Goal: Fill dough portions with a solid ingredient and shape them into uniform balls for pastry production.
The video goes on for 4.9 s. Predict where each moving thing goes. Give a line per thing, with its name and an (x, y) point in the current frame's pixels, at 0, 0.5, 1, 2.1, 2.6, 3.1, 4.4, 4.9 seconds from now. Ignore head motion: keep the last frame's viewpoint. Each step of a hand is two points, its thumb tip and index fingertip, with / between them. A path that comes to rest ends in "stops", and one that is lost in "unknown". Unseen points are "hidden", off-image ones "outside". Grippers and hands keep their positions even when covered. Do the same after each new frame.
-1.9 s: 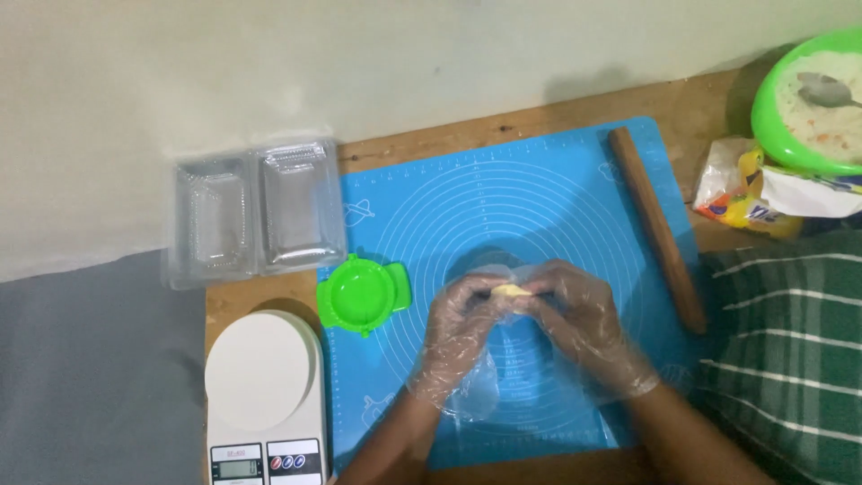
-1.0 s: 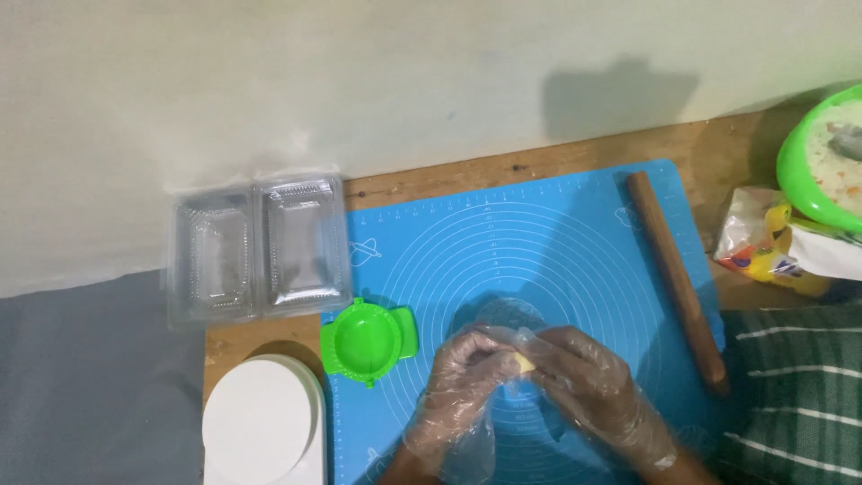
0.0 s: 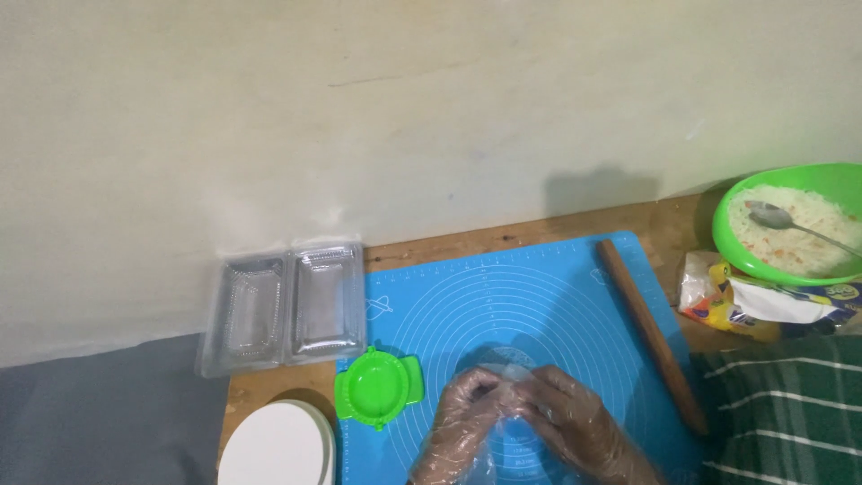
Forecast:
left hand: (515, 388)/(518, 390) (510, 388)/(513, 376) (510, 394)/(509, 377) (498, 383)/(511, 385) (496, 382)/(500, 366) (493, 373)/(507, 357) (515, 379)/(510, 374) (502, 381)/(511, 382)
right hand: (520, 409)/(512, 381) (526, 400)/(515, 381) (522, 400)/(522, 378) (519, 404)/(509, 377) (514, 405)/(514, 370) (509, 417)/(503, 369) (513, 389)/(512, 373) (516, 388)/(512, 375)

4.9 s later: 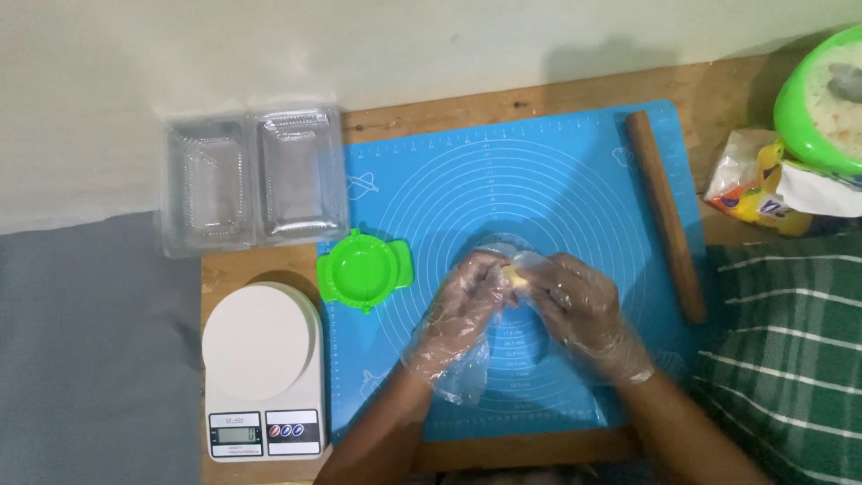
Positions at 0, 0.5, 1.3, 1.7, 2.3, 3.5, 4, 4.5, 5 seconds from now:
left hand: (505, 273)/(514, 273) (513, 266)/(519, 269) (509, 272)/(514, 272) (499, 267)/(510, 260) (519, 269)/(524, 259) (509, 275)/(511, 261) (525, 280)/(525, 265) (519, 285)/(522, 251) (531, 277)/(524, 258)

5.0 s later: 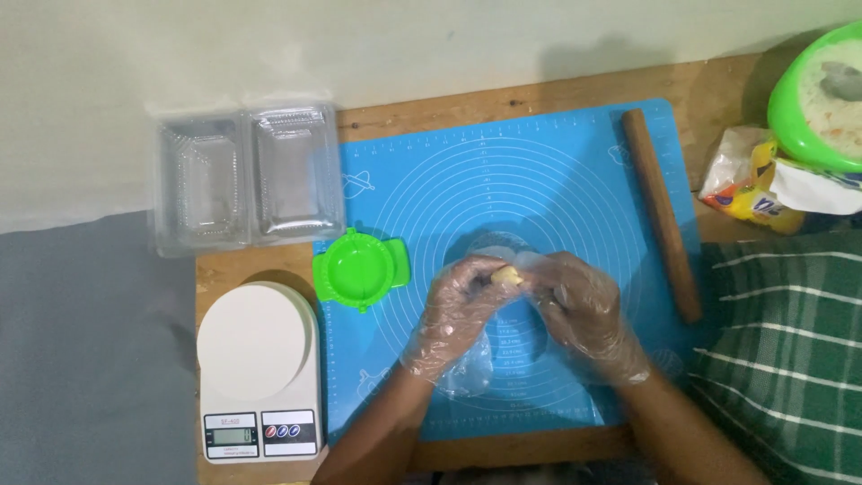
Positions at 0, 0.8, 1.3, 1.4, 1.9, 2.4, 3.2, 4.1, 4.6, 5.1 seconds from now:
left hand: (530, 277)/(523, 258) (509, 275)/(507, 260) (513, 278)/(510, 260) (512, 280)/(502, 266) (518, 281)/(508, 271) (513, 280)/(506, 272) (509, 282)/(502, 266) (512, 281)/(503, 263) (511, 280)/(502, 263) (518, 282)/(510, 265)
right hand: (527, 285)/(523, 262) (515, 287)/(521, 258) (512, 287)/(518, 263) (518, 283)/(523, 265) (514, 283)/(522, 268) (519, 285)/(520, 270) (511, 295)/(517, 270) (520, 283)/(528, 268) stops

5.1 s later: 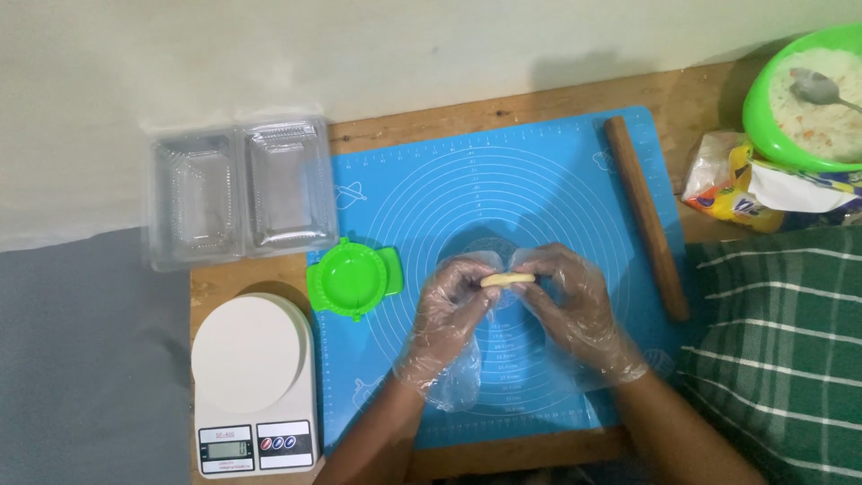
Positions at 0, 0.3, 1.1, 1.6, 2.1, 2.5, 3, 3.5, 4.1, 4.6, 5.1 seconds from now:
left hand: (507, 287)/(499, 270) (499, 286)/(496, 274) (518, 288)/(508, 265) (501, 281)/(491, 272) (503, 280)/(497, 275) (503, 279)/(493, 270) (496, 273)/(492, 268) (496, 276)/(487, 261) (499, 275)/(487, 256) (511, 283)/(500, 265) (508, 281)/(499, 268)

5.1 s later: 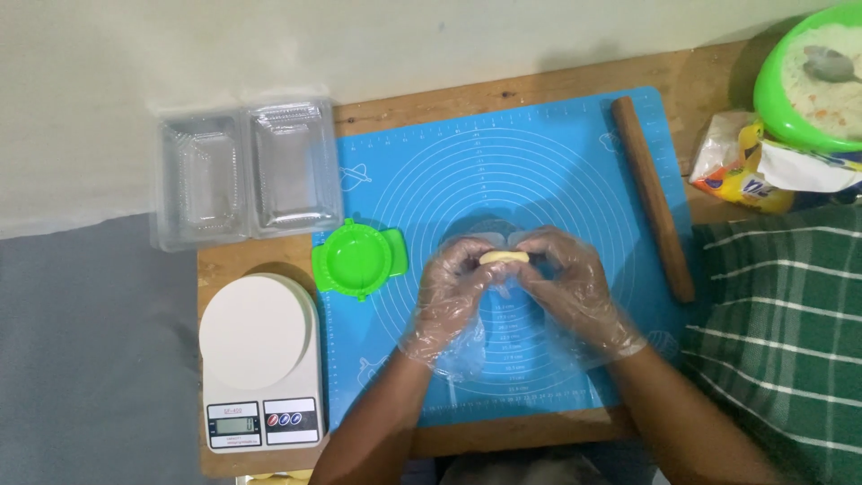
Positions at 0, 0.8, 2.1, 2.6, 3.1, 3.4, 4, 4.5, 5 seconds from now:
right hand: (505, 263)/(513, 248) (511, 264)/(519, 247) (508, 264)/(516, 235) (507, 261)/(512, 251) (510, 259)/(517, 245) (508, 263)/(513, 239) (502, 267)/(510, 245) (522, 255)/(523, 248) (507, 267)/(517, 237)

